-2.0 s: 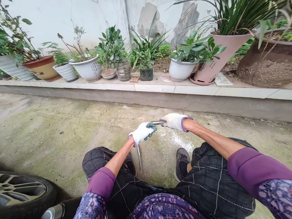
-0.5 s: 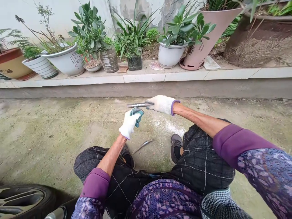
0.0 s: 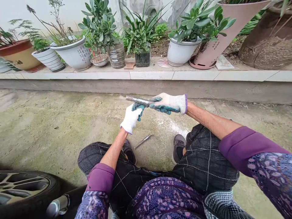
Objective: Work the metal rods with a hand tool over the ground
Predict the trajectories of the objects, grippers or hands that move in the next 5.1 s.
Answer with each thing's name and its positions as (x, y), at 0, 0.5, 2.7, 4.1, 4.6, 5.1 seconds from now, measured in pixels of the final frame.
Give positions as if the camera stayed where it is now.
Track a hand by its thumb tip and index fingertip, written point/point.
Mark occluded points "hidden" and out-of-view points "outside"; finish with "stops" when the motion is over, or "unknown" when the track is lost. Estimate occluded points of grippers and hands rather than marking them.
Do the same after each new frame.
metal rod wrapped with coiled wire: (150, 104) (156, 109) hidden (164, 98) stops
left hand: (144, 108)/(143, 109) (149, 113)/(151, 106) (151, 118)/(151, 118) (157, 103)/(156, 104) (160, 94)/(157, 93) (160, 96)/(156, 95)
right hand: (150, 107)/(149, 108) (156, 111)/(153, 117) unknown

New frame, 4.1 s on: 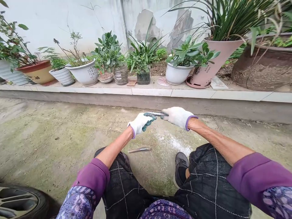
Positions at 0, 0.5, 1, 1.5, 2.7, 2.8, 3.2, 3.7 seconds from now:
metal rod wrapped with coiled wire: (163, 114) (161, 114) (162, 114) (157, 109) (160, 103) (161, 103) (164, 100) (164, 138)
left hand: (156, 119)/(155, 121) (158, 113)/(155, 111) (157, 114)/(154, 112) (153, 111)/(149, 110) (154, 117)/(155, 117) (152, 118)/(153, 118) (154, 124)/(154, 125) (153, 126)/(154, 125)
right hand: (163, 118)/(164, 118) (159, 116)/(159, 119) (159, 114)/(159, 118) (157, 111)/(158, 113) (160, 107)/(161, 106) (161, 105)/(161, 104) (162, 102)/(161, 104) (162, 133)/(166, 132)

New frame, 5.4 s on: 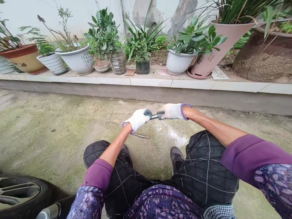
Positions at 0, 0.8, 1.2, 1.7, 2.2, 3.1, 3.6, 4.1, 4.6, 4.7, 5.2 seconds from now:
metal rod wrapped with coiled wire: (159, 115) (164, 94) (164, 94) (160, 125) (162, 114) (159, 105) (157, 101) (161, 115) (167, 121) (166, 112) (154, 102)
left hand: (149, 118)/(152, 117) (157, 115)/(157, 113) (156, 119)/(157, 118) (144, 117)/(149, 117) (155, 124)/(156, 125) (153, 118)/(156, 117) (152, 111)/(153, 109) (155, 117)/(155, 116) (155, 122)/(158, 120) (157, 120)/(158, 119) (148, 109)/(149, 107)
right hand: (159, 118)/(160, 118) (165, 97)/(166, 96) (162, 98)/(164, 98) (162, 130)/(162, 130) (163, 116)/(163, 116) unknown

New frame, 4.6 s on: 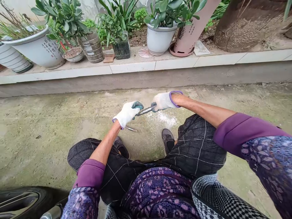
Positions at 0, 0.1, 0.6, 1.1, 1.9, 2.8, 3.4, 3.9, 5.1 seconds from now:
metal rod wrapped with coiled wire: (152, 108) (150, 98) (134, 90) (119, 96) (113, 98) (116, 96) (127, 112) (121, 99) (121, 100)
short metal rod with a little wire: (130, 128) (130, 128) (130, 128) (130, 128) (128, 126) (132, 122) (140, 116) (141, 117) (150, 122)
left hand: (140, 110)/(143, 108) (141, 108)/(142, 107) (130, 98)/(130, 96) (128, 90)/(125, 91) (121, 102)/(121, 97) (124, 102)/(124, 98) (126, 112)/(128, 112) (122, 101)/(124, 100) (125, 104)/(126, 102)
right hand: (149, 107)/(152, 106) (150, 103)/(151, 103) (131, 94)/(134, 95) (129, 97)/(126, 98) (131, 102)/(128, 104) (131, 108)/(130, 111) (142, 96)/(141, 98) (134, 111)/(134, 113) (136, 112)/(134, 112)

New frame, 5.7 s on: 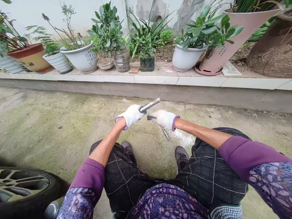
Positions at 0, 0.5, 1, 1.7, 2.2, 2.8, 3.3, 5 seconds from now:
metal rod wrapped with coiled wire: (141, 110) (143, 122) (143, 110) (148, 117) (141, 110) (140, 107) (145, 127) hidden
short metal rod with a little wire: (165, 133) (170, 134) (166, 134) (161, 133) (168, 137) (163, 137) (164, 138) (167, 139)
left hand: (144, 115)/(143, 115) (143, 121)/(145, 122) (147, 112)/(147, 112) (149, 120)/(150, 120) (142, 113)/(143, 111) (141, 110)/(142, 107) (144, 127)/(145, 127) unknown

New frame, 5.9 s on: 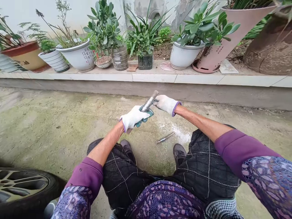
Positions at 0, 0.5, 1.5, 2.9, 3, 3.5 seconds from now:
metal rod wrapped with coiled wire: (143, 111) (126, 107) (142, 117) (141, 105) (141, 105) (145, 113)
short metal rod with a little wire: (166, 137) (166, 137) (174, 140) (172, 140) (172, 140) (171, 138)
left hand: (151, 113)/(152, 113) (135, 102)/(135, 102) (144, 122)/(145, 119) (142, 108)/(143, 105) (143, 107)/(144, 106) (146, 116)/(147, 115)
right hand: (152, 104)/(150, 106) (152, 110)/(147, 111) (156, 105)/(153, 107) (156, 116)/(154, 117) (156, 115)/(154, 116) (160, 104)/(155, 107)

